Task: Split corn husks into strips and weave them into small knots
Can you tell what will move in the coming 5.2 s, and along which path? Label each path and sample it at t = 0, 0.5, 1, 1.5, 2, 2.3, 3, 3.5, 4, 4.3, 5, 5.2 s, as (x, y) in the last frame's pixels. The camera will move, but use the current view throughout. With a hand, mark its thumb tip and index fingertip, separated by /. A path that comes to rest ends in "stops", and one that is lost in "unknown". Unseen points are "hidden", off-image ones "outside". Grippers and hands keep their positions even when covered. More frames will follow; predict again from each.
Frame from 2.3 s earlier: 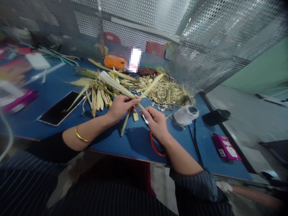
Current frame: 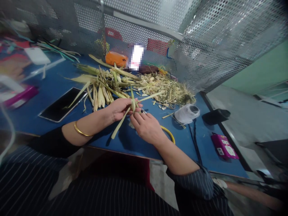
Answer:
woven corn husk strips: (134, 106) (137, 107) (141, 109) (143, 108) (137, 100) (137, 101) (145, 109) (139, 102) (139, 102) (142, 105) stops
left hand: (138, 105)/(138, 105) (143, 106)/(145, 107) (146, 106)/(147, 106) (143, 110)/(148, 105) (142, 99)/(139, 95) (142, 101)/(139, 99) (149, 115)/(144, 116) (143, 101)/(141, 102) (144, 103)/(138, 102) (145, 107)/(141, 106) stops
right hand: (135, 122)/(131, 117) (134, 121)/(129, 120) (150, 103)/(150, 110) (152, 103)/(152, 109) (145, 110)/(145, 105) (142, 115)/(135, 112) (150, 103)/(152, 111) (144, 111)/(144, 112) (161, 100)/(157, 100) (160, 102)/(153, 101) (151, 108)/(151, 111) (150, 109)/(149, 112)

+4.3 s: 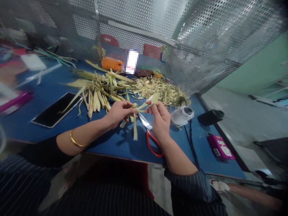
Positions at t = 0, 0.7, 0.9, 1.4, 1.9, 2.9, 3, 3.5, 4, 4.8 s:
woven corn husk strips: (136, 108) (135, 106) (135, 106) (138, 110) (139, 114) (141, 122) (142, 123) (135, 112) (133, 108) (134, 108)
left hand: (139, 110)/(136, 109) (139, 108)/(136, 108) (139, 109)/(137, 108) (140, 112)/(135, 110) (141, 119)/(137, 119) (149, 128)/(140, 132) (149, 128)/(141, 134) (142, 112)/(135, 116) (141, 109)/(136, 113) (140, 110)/(135, 111)
right hand: (153, 104)/(147, 104) (145, 111)/(145, 114) (144, 112)/(144, 115) (142, 112)/(142, 115) (141, 111)/(142, 116) (153, 101)/(150, 107) (155, 102)/(151, 107) (144, 111)/(143, 112) (152, 107)/(149, 102) (132, 119)/(130, 118)

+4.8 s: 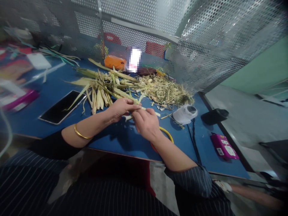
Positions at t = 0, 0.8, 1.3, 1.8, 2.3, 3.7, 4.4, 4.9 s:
woven corn husk strips: (137, 106) (136, 105) (137, 105) (138, 104) (137, 104) (146, 121) (139, 109) (144, 115)
left hand: (143, 108)/(138, 109) (142, 103)/(139, 106) (141, 102)/(139, 103) (142, 100)/(139, 104) (141, 102)/(138, 104) (148, 125)/(146, 130) (142, 102)/(144, 111) (147, 116)/(145, 118)
right hand: (135, 117)/(133, 116) (134, 121)/(132, 123) (130, 127)/(129, 128) (141, 109)/(142, 111) (145, 111)/(146, 117) (147, 105)/(148, 110) (158, 98)/(152, 111) (149, 104)/(150, 109)

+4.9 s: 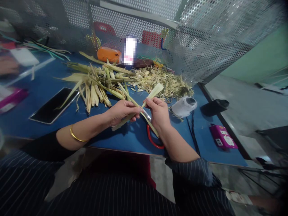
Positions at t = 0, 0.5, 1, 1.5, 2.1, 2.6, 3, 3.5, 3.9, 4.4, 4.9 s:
woven corn husk strips: (141, 110) (137, 99) (134, 100) (133, 100) (134, 100) (133, 103) (133, 99) (134, 101) (133, 99) (141, 96) (138, 98)
left hand: (144, 110)/(142, 113) (140, 100)/(140, 99) (140, 101)/(138, 99) (138, 98)/(138, 97) (138, 98)/(138, 98) (138, 100)/(134, 106) (134, 92)/(137, 100) (139, 99)/(135, 101) (136, 97)/(136, 98) (137, 100)/(140, 94) (138, 102)/(141, 96)
right hand: (145, 98)/(146, 103) (149, 99)/(149, 107) (132, 110)/(135, 119) (132, 109)/(133, 117) (139, 105)/(139, 108) (136, 110)/(139, 117) (139, 106)/(140, 113) (138, 108)/(140, 114) (147, 101)/(146, 97) (144, 102)/(142, 108) (143, 104)/(142, 107)

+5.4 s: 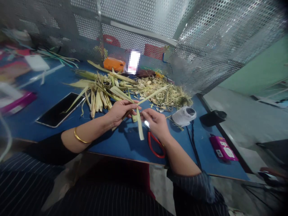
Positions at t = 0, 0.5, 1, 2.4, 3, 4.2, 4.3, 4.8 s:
woven corn husk strips: (137, 105) (141, 114) (135, 105) (133, 111) (135, 111) (135, 109) (135, 109) (141, 112)
left hand: (139, 105)/(139, 104) (142, 114)/(145, 113) (139, 104)/(139, 104) (141, 108)/(136, 112) unknown
right hand: (143, 113)/(141, 116) (144, 111)/(140, 113) (143, 110)/(140, 117) (133, 126)/(130, 123) (131, 125)/(126, 123) (141, 117)/(134, 113) (139, 119)/(133, 116) (147, 109)/(149, 116)

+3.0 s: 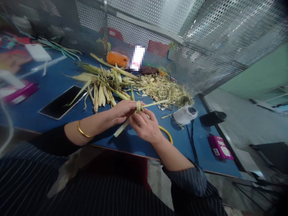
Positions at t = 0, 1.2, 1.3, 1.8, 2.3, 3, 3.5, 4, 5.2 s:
woven corn husk strips: (139, 107) (139, 106) (139, 106) (144, 108) (140, 104) (137, 105) (144, 108) (143, 108) (143, 104)
right hand: (134, 120)/(129, 118) (144, 114)/(137, 109) (142, 116)/(136, 112) (151, 106)/(152, 113) (150, 108)/(149, 108) (140, 114)/(139, 115) (149, 109)/(147, 106) (148, 105)/(148, 110) (150, 108)/(149, 115)

